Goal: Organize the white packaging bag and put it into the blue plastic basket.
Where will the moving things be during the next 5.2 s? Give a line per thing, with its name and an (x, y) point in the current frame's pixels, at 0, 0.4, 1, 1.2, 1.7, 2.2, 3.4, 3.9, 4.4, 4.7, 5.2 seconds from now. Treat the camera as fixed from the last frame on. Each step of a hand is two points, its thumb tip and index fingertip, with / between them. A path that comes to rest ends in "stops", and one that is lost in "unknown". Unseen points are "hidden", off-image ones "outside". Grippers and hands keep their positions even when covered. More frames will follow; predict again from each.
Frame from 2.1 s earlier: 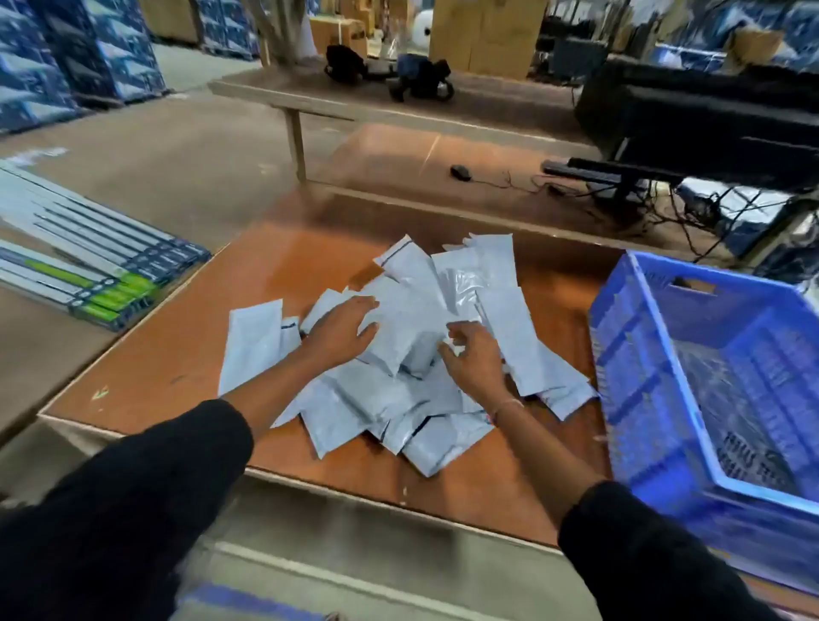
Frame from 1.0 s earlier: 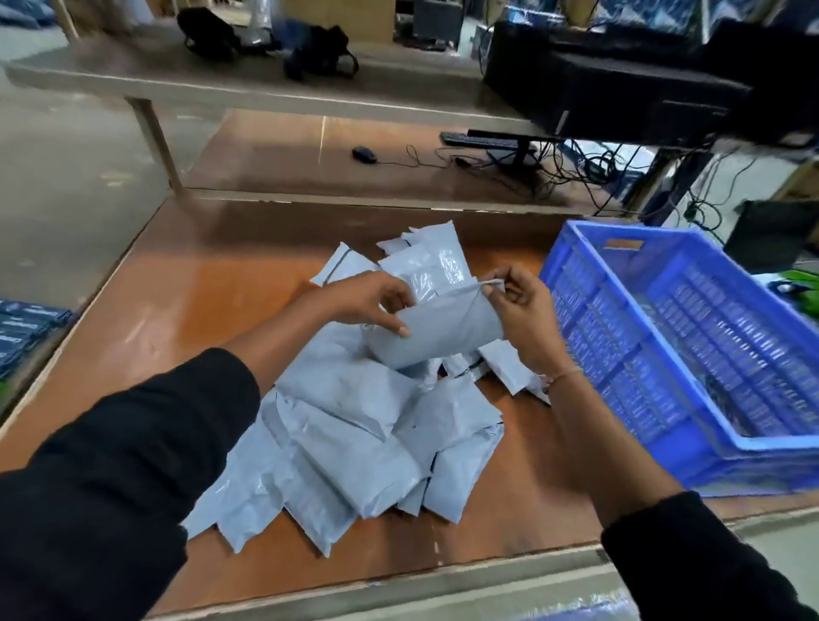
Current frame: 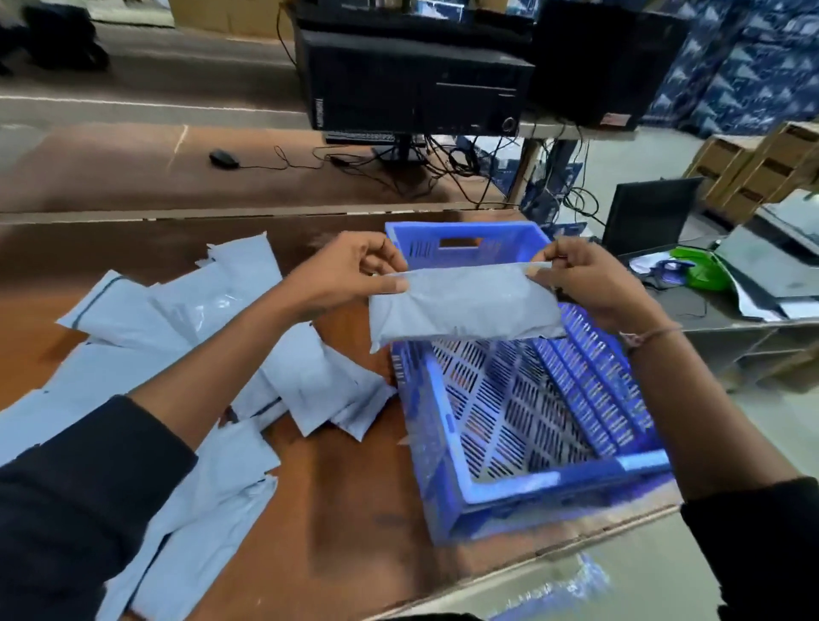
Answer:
white packaging bag: (466, 305) (520, 390) (517, 436) (521, 453) (525, 454) (525, 454) (525, 454) (525, 454) (525, 454) hidden hidden
white packaging bag with black stripe: (301, 378) (301, 378) (301, 378) (301, 378) (301, 378) (301, 378) (278, 365) (341, 304) (524, 368) (532, 438) (528, 447)
left hand: (406, 288)/(400, 276) (473, 369)/(475, 362) (469, 426)/(464, 411) (472, 445)/(471, 432) (485, 414)/(491, 387) (435, 315)/(435, 296) (236, 352)/(263, 346) (300, 280)/(304, 265) (485, 344)/(482, 329) (480, 422)/(475, 402) (494, 393)/(494, 372)
right hand: (529, 272)/(536, 270) (565, 353)/(550, 357) (557, 409)/(539, 401) (561, 436)/(540, 424) (563, 414)/(541, 400) (490, 324)/(482, 305) (310, 377)/(309, 363) (416, 274)/(411, 260) (561, 338)/(550, 334) (571, 401)/(558, 400) (561, 384)/(543, 387)

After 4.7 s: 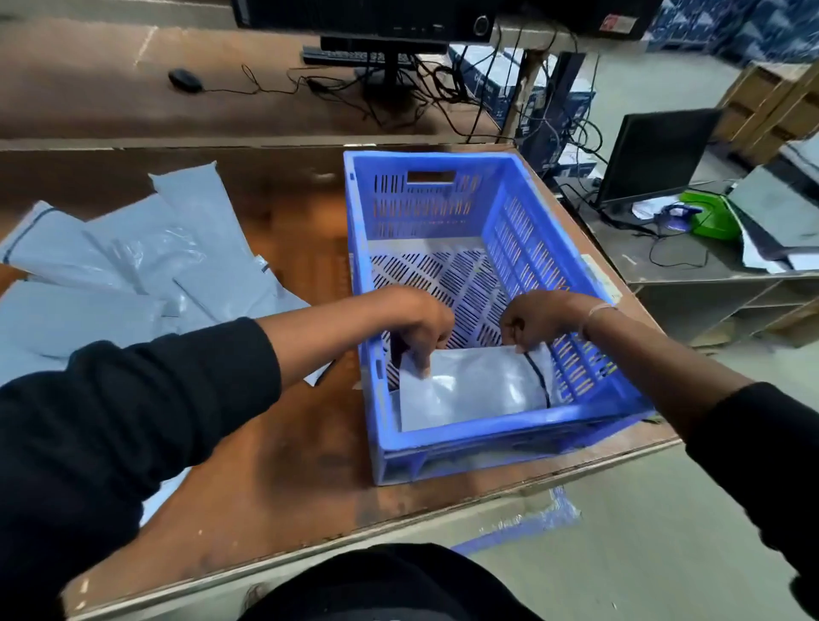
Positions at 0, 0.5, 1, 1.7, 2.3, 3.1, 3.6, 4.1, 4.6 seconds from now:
white packaging bag with black stripe: hidden (235, 302) (235, 302) (235, 302) (221, 274) (171, 307) (176, 287) (152, 291) (235, 251)
white packaging bag with black stripe: hidden hidden (303, 339) (303, 339) (279, 318) (248, 292) (178, 277) (144, 259) (225, 244)
left hand: (428, 369)/(424, 348) (442, 340)/(446, 318) (305, 252)/(307, 242) (200, 299)/(199, 289) (188, 273)/(204, 274) (140, 256)/(134, 241) (151, 241)/(186, 246) (143, 250)/(143, 225) (143, 171)/(166, 174)
right hand: (529, 349)/(516, 348) (519, 332)/(500, 335) (391, 254)/(391, 250) (259, 352)/(268, 336) (251, 293)/(245, 295) (273, 323)/(281, 327) (172, 291)/(194, 310) (181, 269)/(225, 247) (280, 254)/(286, 234)

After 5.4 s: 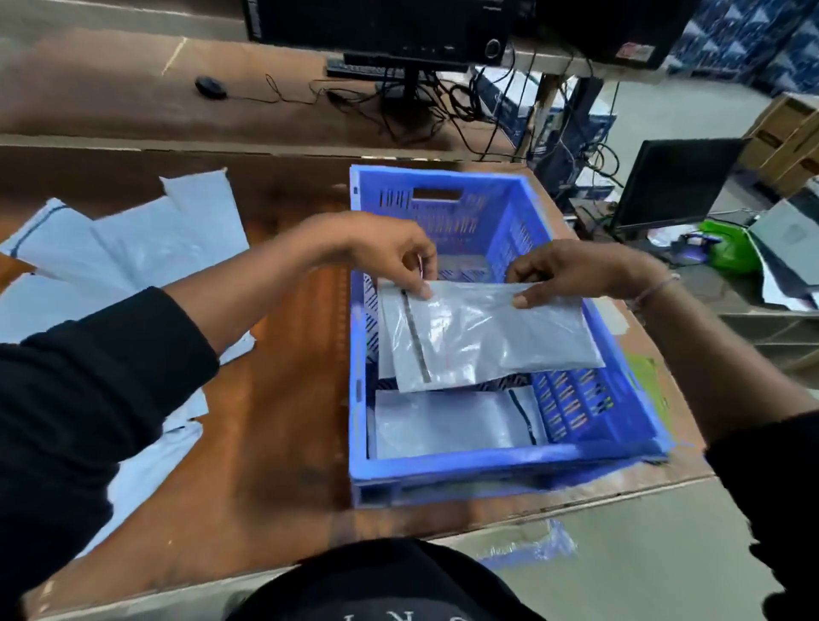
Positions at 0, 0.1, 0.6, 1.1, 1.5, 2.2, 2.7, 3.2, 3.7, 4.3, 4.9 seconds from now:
white packaging bag with black stripe: (473, 333) (470, 370) (459, 416) hidden hidden hidden hidden hidden hidden hidden hidden
white packaging bag with black stripe: (493, 333) (490, 368) (479, 416) (469, 414) stops
white packaging bag: hidden hidden hidden hidden hidden hidden (36, 284) (20, 233) outside outside (106, 267)
white packaging bag: hidden hidden hidden hidden hidden (122, 334) (122, 334) (122, 334) (122, 339) (165, 252) (173, 261)
left hand: (434, 298)/(428, 289) (418, 334)/(417, 323) (407, 390)/(403, 375) (423, 310)/(429, 297) (261, 241)/(269, 243) (52, 288)/(57, 287) (23, 311)/(28, 284) (11, 260)/(0, 233) outside outside (97, 228)/(122, 231)
right hand: (514, 304)/(514, 304) (511, 333)/(512, 332) (505, 401)/(508, 376) (483, 330)/(476, 318) (343, 249)/(348, 248) (115, 327)/(161, 326) (91, 314)/(114, 316) (118, 302)/(136, 289) (74, 368)/(125, 322) (134, 273)/(141, 273) (140, 283)/(192, 293)

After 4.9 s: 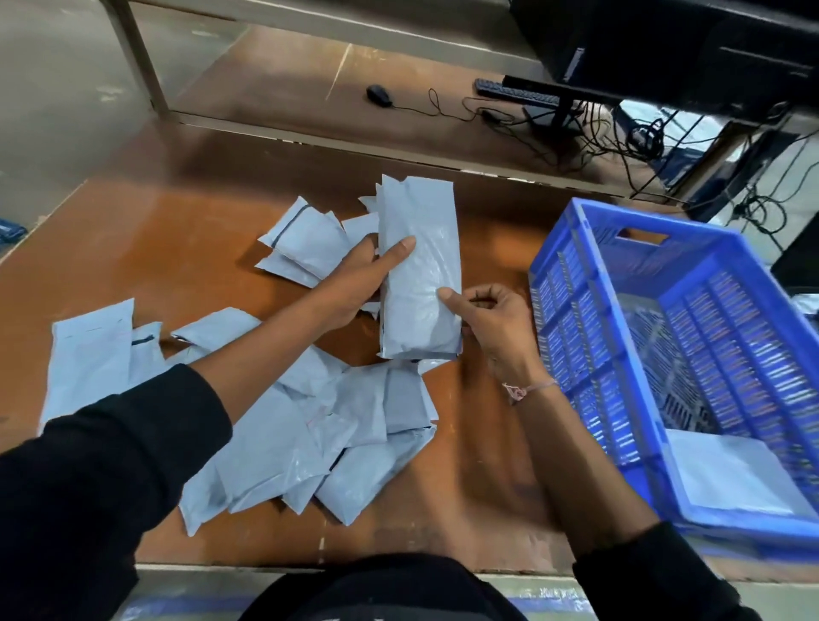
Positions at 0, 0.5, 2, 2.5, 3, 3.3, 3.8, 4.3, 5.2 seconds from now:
white packaging bag: (407, 269) (481, 264) (699, 466) (662, 467) (673, 463) stops
white packaging bag: (422, 266) (499, 256) (709, 468) (709, 471) (731, 471) stops
white packaging bag: hidden hidden (430, 237) (430, 237) (430, 237) (430, 237) (430, 237) (430, 237) (452, 279)
left hand: (413, 235)/(405, 237) (464, 213)/(465, 207) (649, 429)/(643, 420) (663, 472)/(651, 451) (688, 442)/(670, 405) (719, 377)/(712, 348) (569, 286)/(562, 274) (387, 295)/(386, 288) (383, 291)/(375, 289)
right hand: (441, 290)/(459, 302) (512, 310)/(524, 298) (788, 462)/(759, 451) (774, 502)/(756, 470) (803, 467)/(742, 414) (753, 397)/(733, 362) (651, 314)/(645, 300) (420, 327)/(437, 319) (446, 295)/(452, 290)

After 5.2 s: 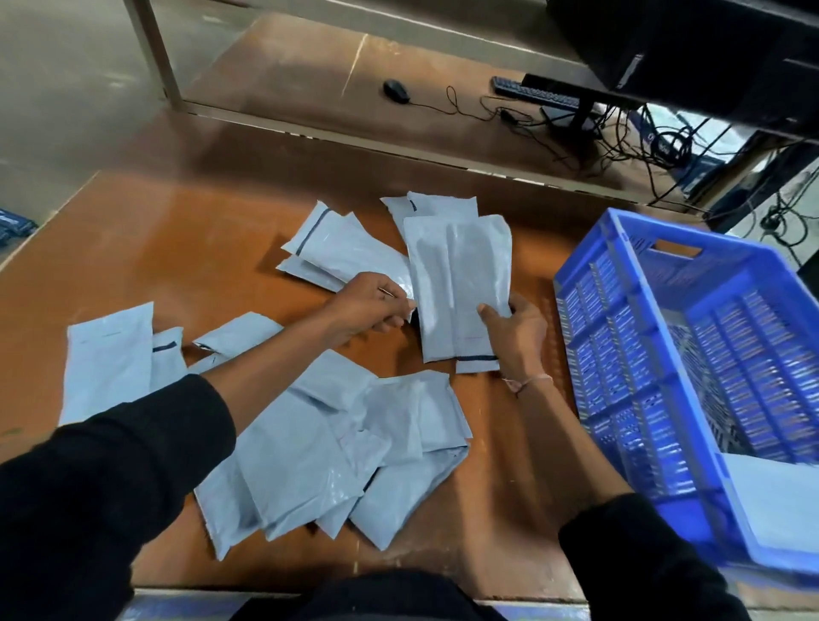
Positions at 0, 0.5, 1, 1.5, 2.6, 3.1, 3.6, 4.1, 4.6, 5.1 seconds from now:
glossy white packaging bag with black stripe: (438, 288) (398, 286) (393, 287) (436, 296) (761, 279) (731, 361) (668, 419) hidden hidden hidden
white packaging bag: (480, 288) (452, 281) (473, 258) (455, 284) (806, 288) (774, 368) (714, 429) (725, 428) stops
plump white packaging bag: hidden hidden hidden (505, 281) (505, 281) (505, 281) (505, 281) (505, 281) (505, 281) (489, 290)
left hand: (417, 303)/(406, 299) (392, 264)/(382, 252) (383, 255)/(381, 249) (424, 239)/(435, 255) (783, 130)/(756, 185) (707, 343)/(722, 317) (664, 411)/(645, 383) (701, 379)/(694, 356) (631, 275)/(619, 264) (459, 272)/(455, 269)
right hand: (480, 308)/(485, 302) (452, 286)/(470, 297) (473, 284)/(483, 278) (471, 298)/(482, 299) outside (810, 363)/(792, 340) (717, 422)/(707, 413) (742, 389)/(731, 370) (730, 303)/(726, 293) (517, 294)/(523, 295)

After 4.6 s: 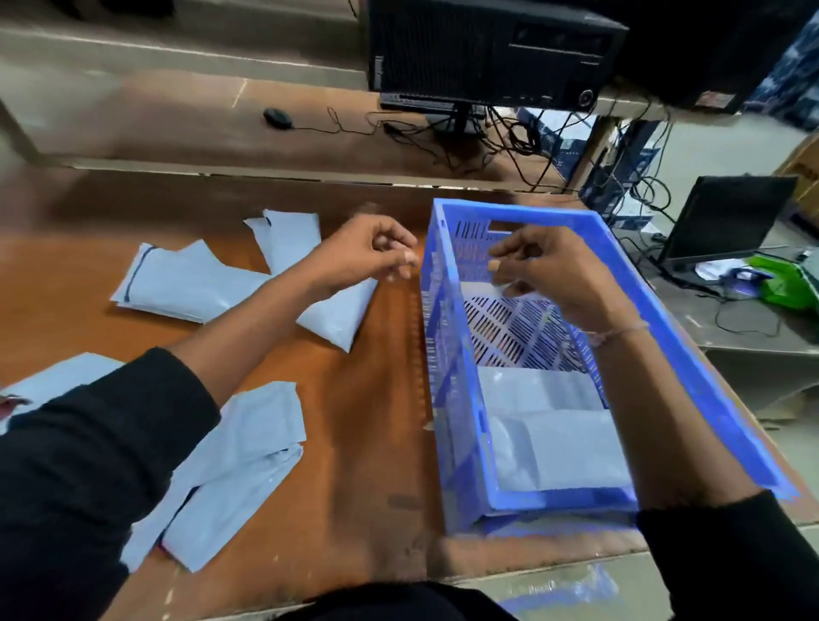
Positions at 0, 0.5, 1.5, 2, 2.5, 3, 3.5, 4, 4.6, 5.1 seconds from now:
plump white packaging bag: (339, 311) (333, 293) (308, 277) (249, 270) (261, 271) (281, 264) (316, 229) (434, 224) (548, 332) (512, 381)
white packaging bag: (294, 239) (294, 239) (294, 239) (305, 256) (324, 234) (284, 254) (317, 221) (440, 220) (570, 332) (533, 380)
left hand: (412, 257)/(408, 249) (281, 280)/(283, 278) (280, 257)/(276, 259) (219, 243)/(212, 246) (229, 246)/(222, 248) (238, 219)/(252, 237) (287, 212)/(292, 208) (334, 101)/(372, 145) (529, 316)/(525, 296) (487, 357)/(478, 350)
right hand: (493, 269)/(496, 260) (338, 292)/(342, 292) (306, 295)/(312, 286) (288, 265)/(328, 274) (321, 248)/(330, 247) (279, 267)/(297, 267) (311, 254)/(331, 255) (480, 259)/(475, 229) (615, 328)/(590, 313) (575, 374)/(564, 363)

